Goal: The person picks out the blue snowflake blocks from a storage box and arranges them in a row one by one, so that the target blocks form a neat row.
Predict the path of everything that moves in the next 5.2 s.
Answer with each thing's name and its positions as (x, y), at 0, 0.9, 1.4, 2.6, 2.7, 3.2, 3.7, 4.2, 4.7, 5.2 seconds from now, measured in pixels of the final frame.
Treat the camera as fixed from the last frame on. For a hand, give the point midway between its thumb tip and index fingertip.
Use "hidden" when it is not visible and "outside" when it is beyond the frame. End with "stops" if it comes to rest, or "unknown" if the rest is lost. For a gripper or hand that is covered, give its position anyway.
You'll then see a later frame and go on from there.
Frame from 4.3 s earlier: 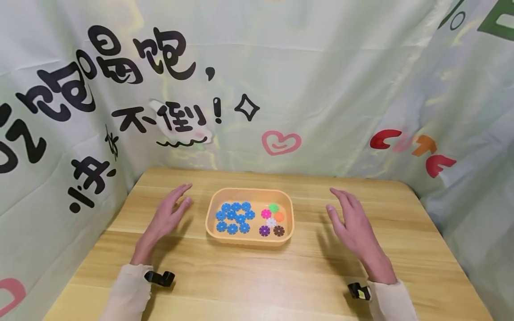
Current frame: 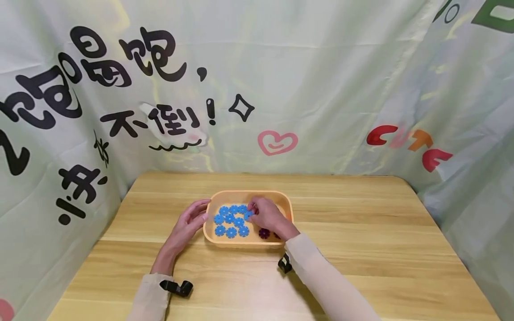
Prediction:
blue snowflake block: (248, 216) (255, 212) (275, 205) (303, 208) (303, 208) (300, 212) stops
right hand: (252, 216) (260, 211) (280, 201) (309, 208) (308, 209) (305, 212) (303, 215) (304, 206) (297, 198) (282, 201)

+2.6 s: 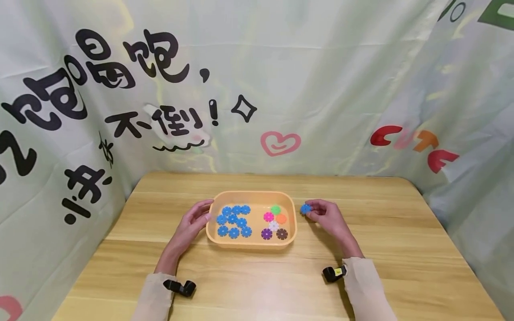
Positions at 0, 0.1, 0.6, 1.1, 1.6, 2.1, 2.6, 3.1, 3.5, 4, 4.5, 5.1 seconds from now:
right hand: (312, 209) (311, 210) (308, 213) (306, 216) (307, 207) (300, 199) (284, 202) (263, 215) (252, 222) (249, 232) stops

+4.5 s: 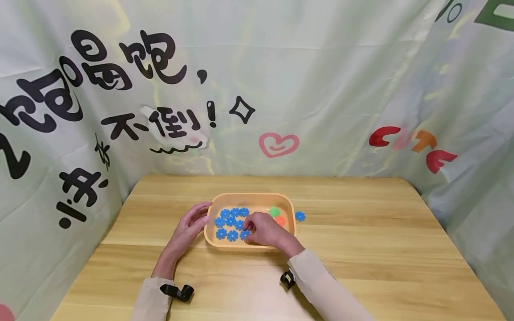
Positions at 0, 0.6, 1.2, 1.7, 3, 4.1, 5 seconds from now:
blue snowflake block: (245, 235) (244, 234) (249, 222) (262, 218) (308, 204) (311, 216) (311, 217)
right hand: (247, 237) (248, 236) (252, 219) (265, 218) (311, 205) (316, 218) (316, 218)

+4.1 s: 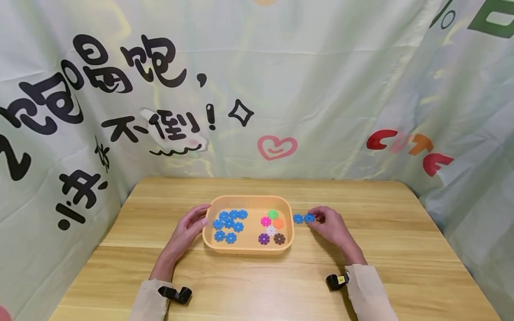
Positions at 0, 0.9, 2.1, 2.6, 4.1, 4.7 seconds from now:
right hand: (314, 220) (314, 221) (289, 213) (258, 217) (244, 232) (250, 222)

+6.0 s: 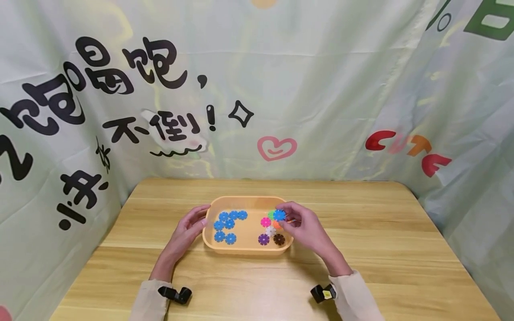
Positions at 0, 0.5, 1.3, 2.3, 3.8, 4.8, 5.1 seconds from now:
blue snowflake block: (279, 215) (296, 209) (318, 212) (320, 220) stops
right hand: (281, 218) (298, 211) (321, 212) (324, 222) (315, 205) (272, 212) (262, 211)

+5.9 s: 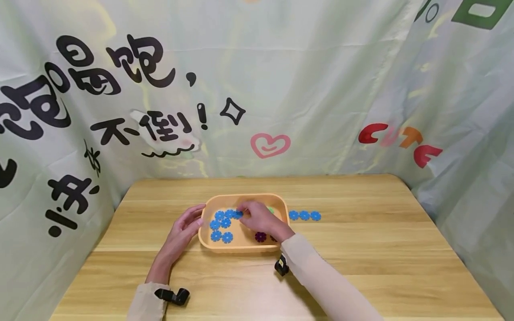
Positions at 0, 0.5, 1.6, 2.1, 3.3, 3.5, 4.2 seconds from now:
blue snowflake block: (238, 214) (236, 218) (239, 218) (249, 211) (275, 213) (282, 212) (307, 205)
right hand: (241, 217) (238, 221) (242, 217) (251, 211) (279, 214) (285, 214) (311, 207)

